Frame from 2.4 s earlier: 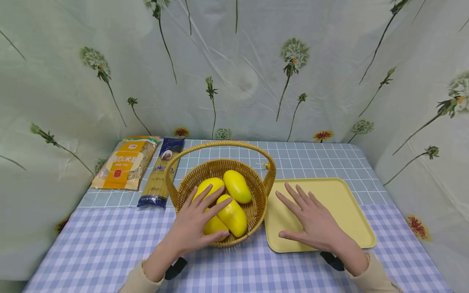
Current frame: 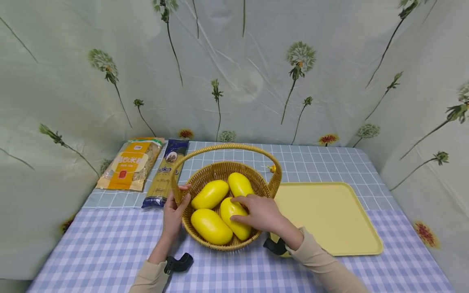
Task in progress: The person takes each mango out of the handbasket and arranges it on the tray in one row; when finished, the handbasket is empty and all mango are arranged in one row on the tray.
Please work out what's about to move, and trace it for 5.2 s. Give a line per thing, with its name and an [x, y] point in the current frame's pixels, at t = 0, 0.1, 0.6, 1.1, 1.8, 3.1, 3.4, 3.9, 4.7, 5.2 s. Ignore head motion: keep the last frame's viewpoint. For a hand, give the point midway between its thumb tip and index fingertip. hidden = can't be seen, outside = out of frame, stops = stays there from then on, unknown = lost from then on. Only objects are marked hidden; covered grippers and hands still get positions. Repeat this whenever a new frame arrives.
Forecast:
yellow mango: [235, 218] [235, 218] [235, 217] [235, 218] [235, 218] [235, 203] [238, 202] [253, 202] [288, 203] [297, 200]
right hand: [229, 211] [229, 211] [227, 211] [228, 212] [228, 212] [231, 199] [235, 199] [252, 203] [291, 206] [298, 200]

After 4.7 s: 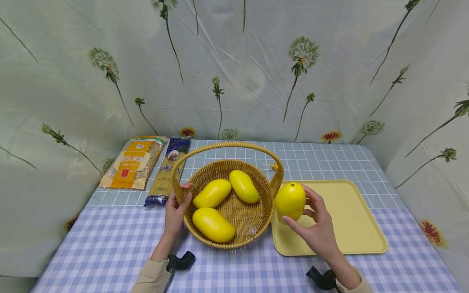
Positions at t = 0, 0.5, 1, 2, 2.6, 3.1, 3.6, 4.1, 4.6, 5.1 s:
yellow mango: [290, 202] [299, 199] [297, 202] [293, 208] [292, 212] stops
right hand: [293, 205] [301, 198] [298, 197] [292, 200] [291, 203] [291, 205] [294, 204] [297, 200] [290, 201] [259, 202]

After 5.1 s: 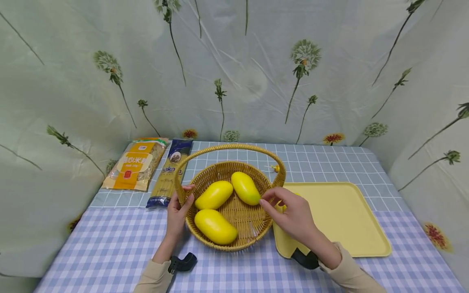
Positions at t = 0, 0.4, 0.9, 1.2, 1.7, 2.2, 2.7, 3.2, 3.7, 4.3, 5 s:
yellow mango: [216, 227] [216, 227] [216, 227] [216, 227] [216, 224] [219, 226] [220, 226] [222, 226] [226, 224] [230, 223] [232, 220]
right hand: [261, 203] [237, 206] [217, 216] [214, 223] [213, 222] [214, 223] [214, 224] [214, 226] [217, 224] [219, 223] [221, 221]

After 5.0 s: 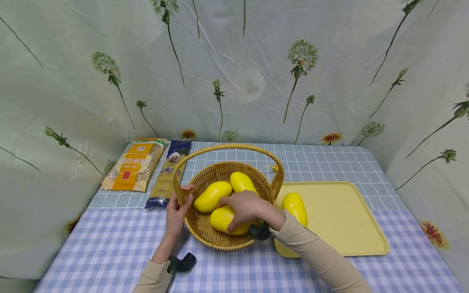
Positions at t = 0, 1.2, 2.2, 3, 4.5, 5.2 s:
yellow mango: [231, 220] [229, 209] [245, 203] [284, 194] [322, 195] [320, 202]
right hand: [220, 221] [221, 207] [244, 204] [288, 194] [324, 190] [321, 194]

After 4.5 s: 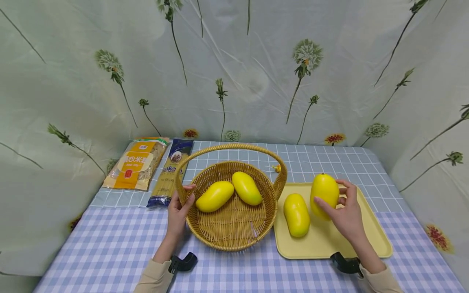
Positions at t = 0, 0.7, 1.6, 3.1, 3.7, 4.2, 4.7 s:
yellow mango: [325, 196] [323, 204] [322, 211] [324, 217] stops
right hand: [327, 192] [323, 195] [320, 201] [325, 206] [316, 203] [285, 205] [263, 202]

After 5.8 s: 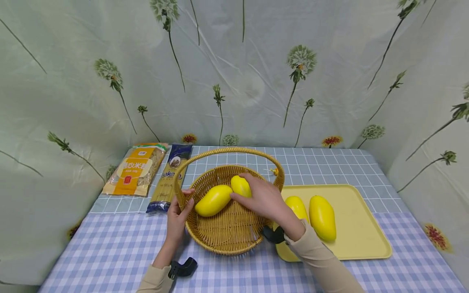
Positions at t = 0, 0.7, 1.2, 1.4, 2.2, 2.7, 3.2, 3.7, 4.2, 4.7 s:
right hand: [233, 185] [233, 186] [234, 187] [235, 187] [235, 188] [234, 188] [233, 190] [234, 193] [234, 195] [233, 188]

